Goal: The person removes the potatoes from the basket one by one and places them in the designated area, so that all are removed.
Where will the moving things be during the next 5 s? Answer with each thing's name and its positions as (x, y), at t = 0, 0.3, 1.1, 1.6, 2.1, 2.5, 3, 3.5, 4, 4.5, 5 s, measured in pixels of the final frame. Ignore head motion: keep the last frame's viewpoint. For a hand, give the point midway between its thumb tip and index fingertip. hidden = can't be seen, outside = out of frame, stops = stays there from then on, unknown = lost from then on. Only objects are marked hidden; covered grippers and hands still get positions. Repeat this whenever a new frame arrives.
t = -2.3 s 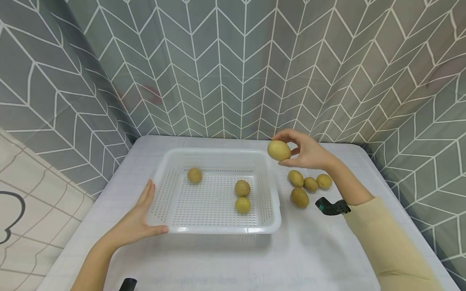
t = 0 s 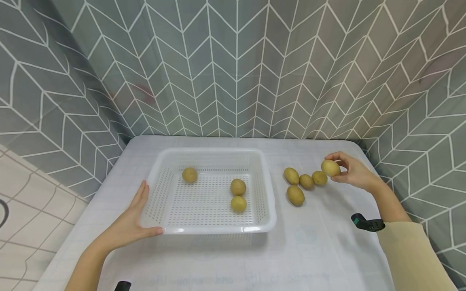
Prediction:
large oval yellow potato: (331, 168) (327, 180) (317, 196) stops
right hand: (328, 171) (326, 183) (318, 199) (318, 196) (316, 178) (306, 169) (288, 162) (271, 157) (250, 155) (229, 155) (216, 159)

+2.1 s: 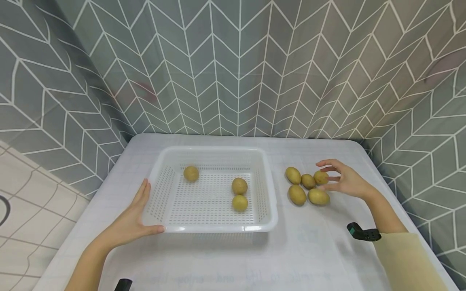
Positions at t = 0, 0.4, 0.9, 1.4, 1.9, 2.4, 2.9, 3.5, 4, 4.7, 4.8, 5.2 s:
right hand: (318, 178) (308, 169) (290, 161) (273, 157) (252, 155) (230, 155) (217, 159) (217, 169) (218, 178) (229, 203) (230, 204) (235, 205)

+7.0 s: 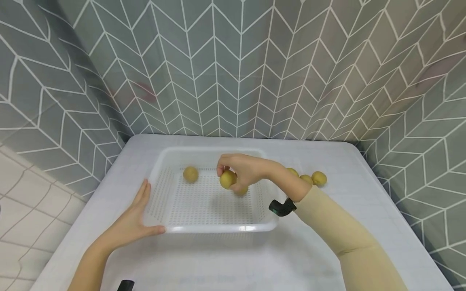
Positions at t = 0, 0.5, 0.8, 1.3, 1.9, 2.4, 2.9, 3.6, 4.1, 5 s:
small round yellow potato: (228, 179) (236, 173) (244, 170) (262, 165) (282, 164) (294, 163) (308, 164) (328, 166) (334, 173) (315, 206)
right hand: (225, 183) (233, 177) (242, 173) (259, 169) (278, 167) (290, 167) (304, 167) (325, 168) (331, 176) (311, 210)

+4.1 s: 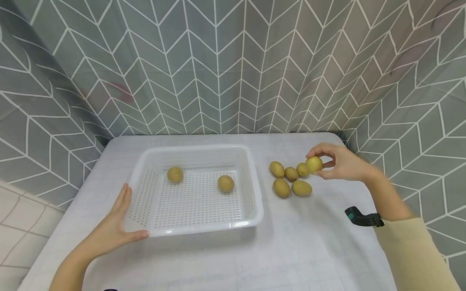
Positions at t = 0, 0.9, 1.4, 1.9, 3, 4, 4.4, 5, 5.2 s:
small round yellow potato: (314, 165) (298, 198) (293, 206) (291, 204) (291, 204) hidden hidden hidden hidden
right hand: (312, 167) (295, 202) (292, 210) (296, 199) (269, 178) (221, 176) (205, 175) (199, 175) (200, 176)

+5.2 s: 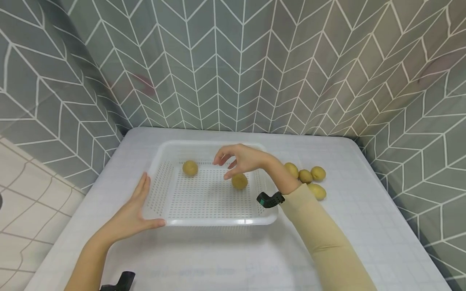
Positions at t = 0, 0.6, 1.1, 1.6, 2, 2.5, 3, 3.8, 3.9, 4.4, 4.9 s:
brownish round potato: (240, 181) (240, 181) (240, 181) (238, 182) (233, 180) (220, 170) (222, 164) (242, 158) (245, 157) (254, 157) (265, 157)
right hand: (218, 172) (225, 179) (233, 180) (237, 184) (229, 181) (217, 173) (220, 167) (240, 161) (243, 160) (251, 159) (263, 159)

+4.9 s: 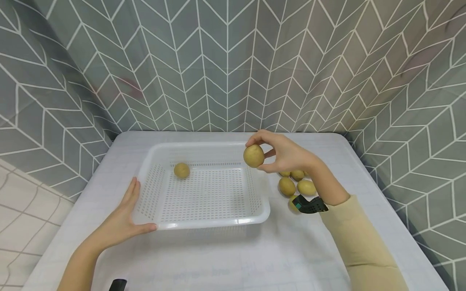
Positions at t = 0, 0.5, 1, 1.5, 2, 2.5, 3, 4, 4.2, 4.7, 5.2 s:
brownish round potato: (253, 156) (269, 157) (282, 164) (298, 170) (312, 177) (317, 183) (314, 193) (313, 203) stops
right hand: (252, 158) (268, 160) (281, 167) (297, 174) (311, 179) (316, 186) (315, 196) (313, 207) (312, 208) (313, 197) (306, 179)

